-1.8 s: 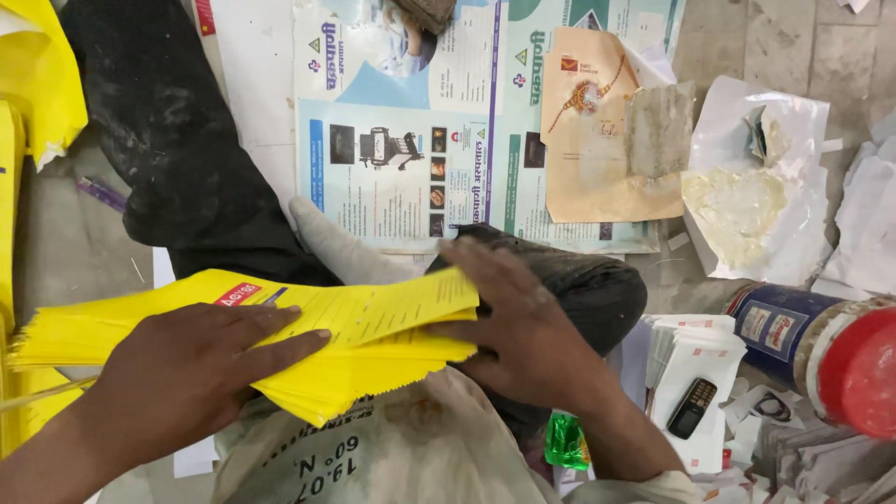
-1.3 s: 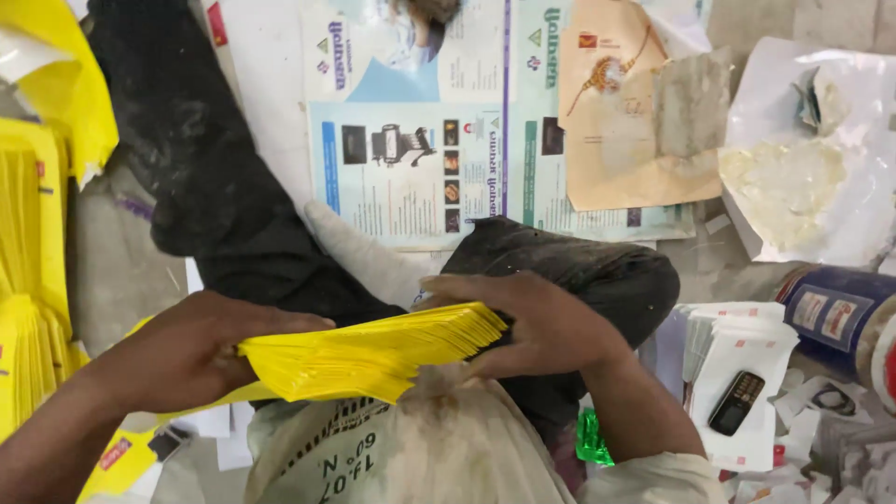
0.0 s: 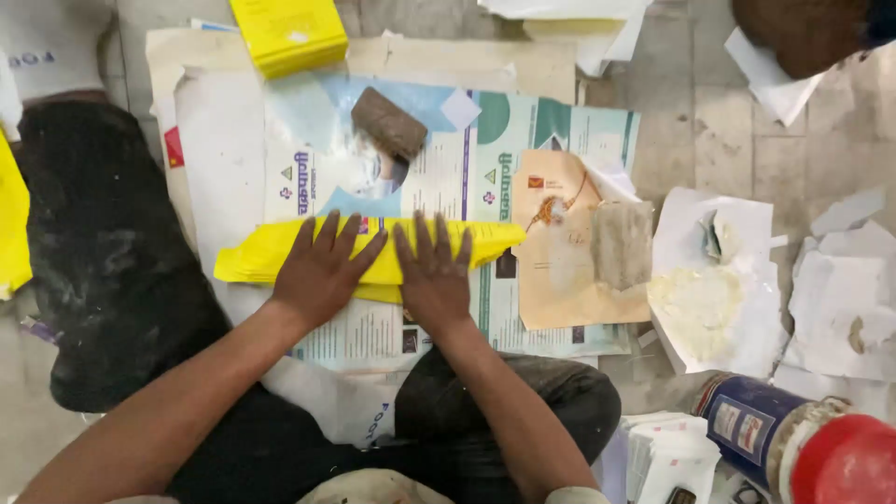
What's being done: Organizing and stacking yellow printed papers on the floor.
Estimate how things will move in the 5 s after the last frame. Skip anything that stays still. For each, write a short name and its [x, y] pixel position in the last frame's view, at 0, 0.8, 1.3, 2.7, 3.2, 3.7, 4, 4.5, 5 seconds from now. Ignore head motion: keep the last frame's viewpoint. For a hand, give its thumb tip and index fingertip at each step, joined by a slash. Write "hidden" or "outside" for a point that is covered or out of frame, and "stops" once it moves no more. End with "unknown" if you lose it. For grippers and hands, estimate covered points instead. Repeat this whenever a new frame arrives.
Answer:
stack of folded yellow envelopes: [367, 255] [393, 265] [399, 262] [386, 308] [388, 318] [359, 403] [377, 325] [392, 312] [405, 299]
left hand: [358, 262]/[381, 234] [371, 298]/[330, 212] [369, 300]/[335, 210] [355, 372]/[366, 354] [362, 380]/[358, 304] [336, 427]/[351, 389] [337, 352]/[281, 276] [352, 362]/[310, 243] [368, 332]/[351, 277]
right hand: [414, 244]/[410, 203] [392, 295]/[415, 238] [405, 317]/[405, 308] [417, 333]/[421, 235] [413, 247]/[427, 184] [545, 123]/[547, 112] [402, 288]/[390, 265] [378, 342]/[398, 297] [385, 330]/[401, 292]

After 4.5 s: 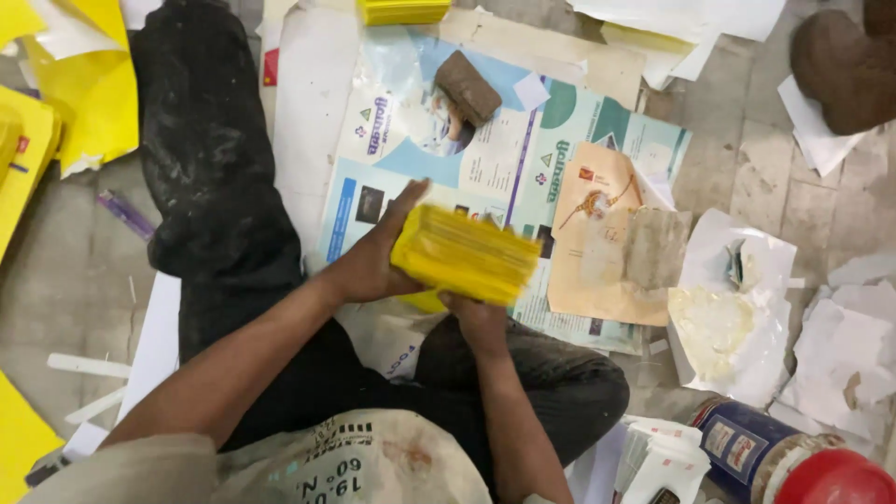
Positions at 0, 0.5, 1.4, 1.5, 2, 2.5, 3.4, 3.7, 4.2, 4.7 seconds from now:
stack of folded yellow envelopes: [465, 256] [470, 253] [420, 180] [424, 184] [416, 181] [412, 184] [435, 188] [433, 226] [455, 246] [469, 247]
left hand: [423, 291]/[410, 174] [435, 273]/[433, 216] [410, 203]/[393, 189] [400, 184]/[358, 151] [472, 237]/[449, 200] [457, 228]/[455, 193] [349, 184]/[349, 108] [357, 237]/[366, 176] [408, 257]/[416, 223] [425, 253]/[443, 222]
right hand: [442, 284]/[468, 246] [440, 280]/[460, 250] [464, 250]/[469, 235] [467, 242]/[479, 228] [471, 259]/[482, 223] [481, 243]/[493, 229] [508, 263]/[526, 235] [492, 263]/[514, 232] [597, 421]/[611, 415] [569, 492]/[577, 495]

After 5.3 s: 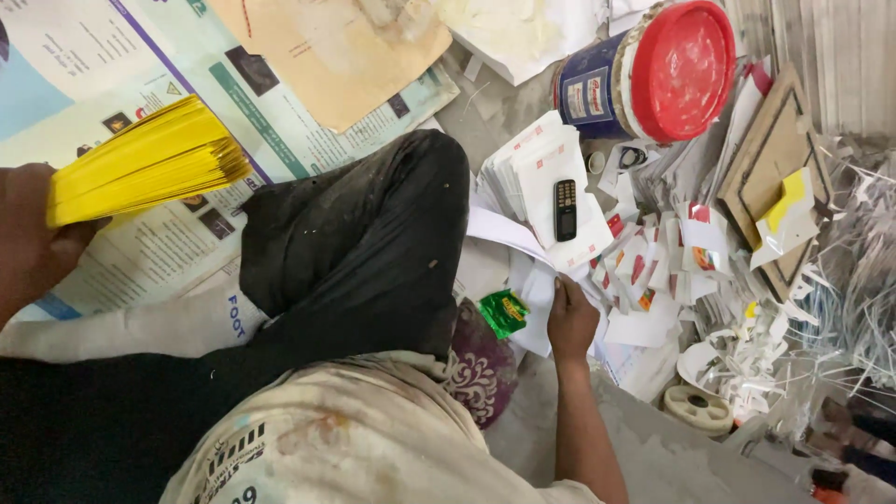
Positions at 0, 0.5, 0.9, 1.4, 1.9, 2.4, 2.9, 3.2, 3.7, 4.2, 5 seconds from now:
stack of folded yellow envelopes: [140, 165] [134, 164] outside outside outside outside outside outside outside outside outside
white paper strip: [515, 238] [539, 283] [337, 288] outside outside outside outside outside outside outside outside
left hand: [103, 215]/[74, 205] [107, 221]/[62, 223] outside outside outside outside outside outside outside outside outside
right hand: [558, 282]/[560, 277] [593, 277]/[597, 271] unknown

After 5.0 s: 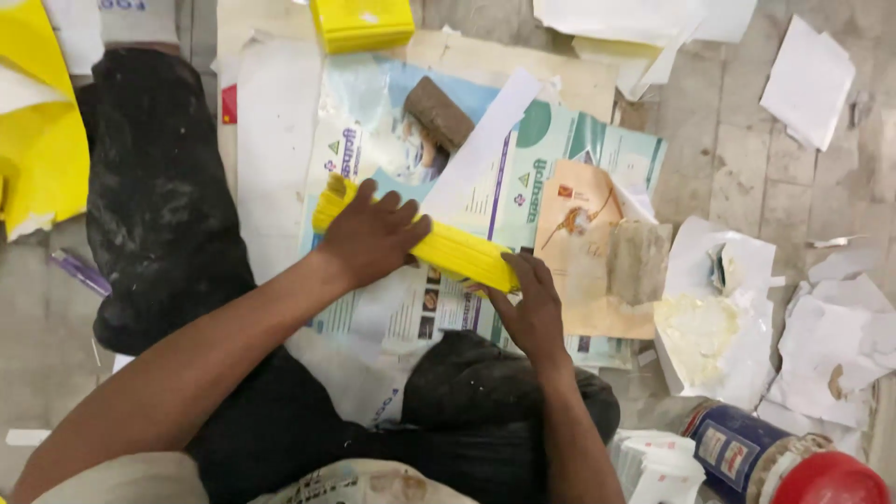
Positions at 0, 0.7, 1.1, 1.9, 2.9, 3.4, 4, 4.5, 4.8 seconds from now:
stack of folded yellow envelopes: [420, 241] [461, 205] [459, 204] [466, 239] [423, 224] [437, 228] [458, 208] [460, 212] [452, 224]
white paper strip: [469, 165] [469, 165] [469, 165] [563, 195] [425, 233] [425, 233] [441, 233] [448, 232] [451, 228]
left hand: [402, 246]/[416, 219] [389, 192]/[385, 169] [405, 175]/[397, 172] [530, 217]/[562, 162] [571, 313]/[586, 284] [592, 312]/[603, 291] [381, 291]/[417, 288] [460, 209]/[460, 212] [463, 214]/[466, 198]
right hand: [491, 294]/[508, 254] [520, 282]/[520, 280] [483, 274]/[504, 251] [454, 279]/[476, 255] [440, 281]/[452, 259] [441, 275]/[447, 272] [447, 260]/[461, 248] [455, 268]/[464, 255] [427, 274]/[443, 248]

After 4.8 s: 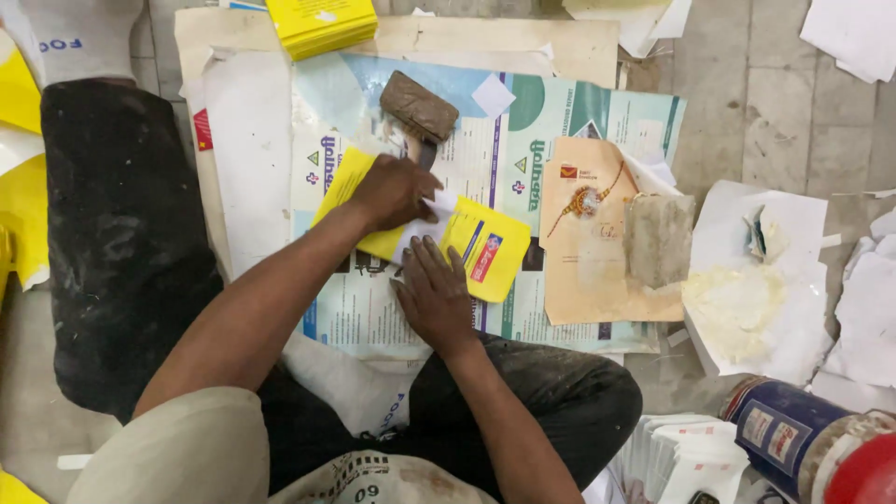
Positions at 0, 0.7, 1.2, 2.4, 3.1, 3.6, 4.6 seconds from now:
stack of folded yellow envelopes: [424, 224] [401, 253] [348, 282] outside stops
white paper strip: [427, 227] [418, 249] [404, 266] outside stops
stack of yellow and white envelope blanks: hidden hidden hidden outside outside outside [213, 383]
left hand: [433, 212]/[434, 195] [255, 115]/[251, 73] [386, 273]/[403, 224] [136, 268]/[81, 236] outside outside [153, 407]/[110, 320]
right hand: [401, 284]/[412, 255] [412, 239]/[438, 191] [401, 286]/[412, 242] [393, 290]/[393, 273] [414, 318]/[413, 299] [417, 319]/[418, 303] [465, 320]/[460, 278]

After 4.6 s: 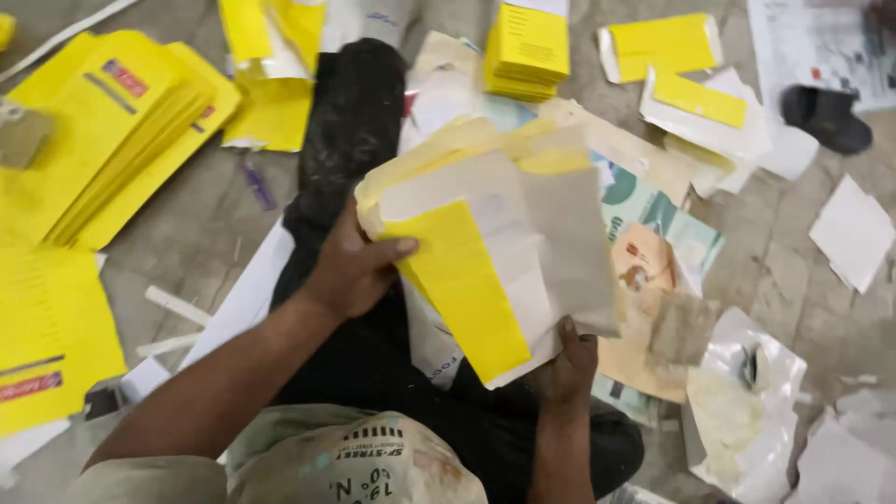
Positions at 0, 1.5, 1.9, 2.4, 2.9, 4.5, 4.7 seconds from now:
stack of yellow and white envelope blanks: [483, 245] [495, 234] [511, 249] [503, 250] [501, 257] hidden [513, 251]
stack of flat yellow printed sheets: [91, 133] [91, 133] [91, 133] [91, 133] [91, 133] [103, 92] [90, 109]
white circuit breaker: [18, 136] [18, 136] [18, 136] [18, 136] [18, 136] [15, 95] outside
left hand: [416, 247]/[410, 188] [468, 224]/[460, 181] [487, 250]/[490, 218] [508, 268]/[510, 236] [504, 267]/[496, 228] [20, 88]/outside [27, 106]/outside
right hand: [563, 320]/[565, 293] [541, 276]/[542, 251] [516, 285]/[522, 283] stops

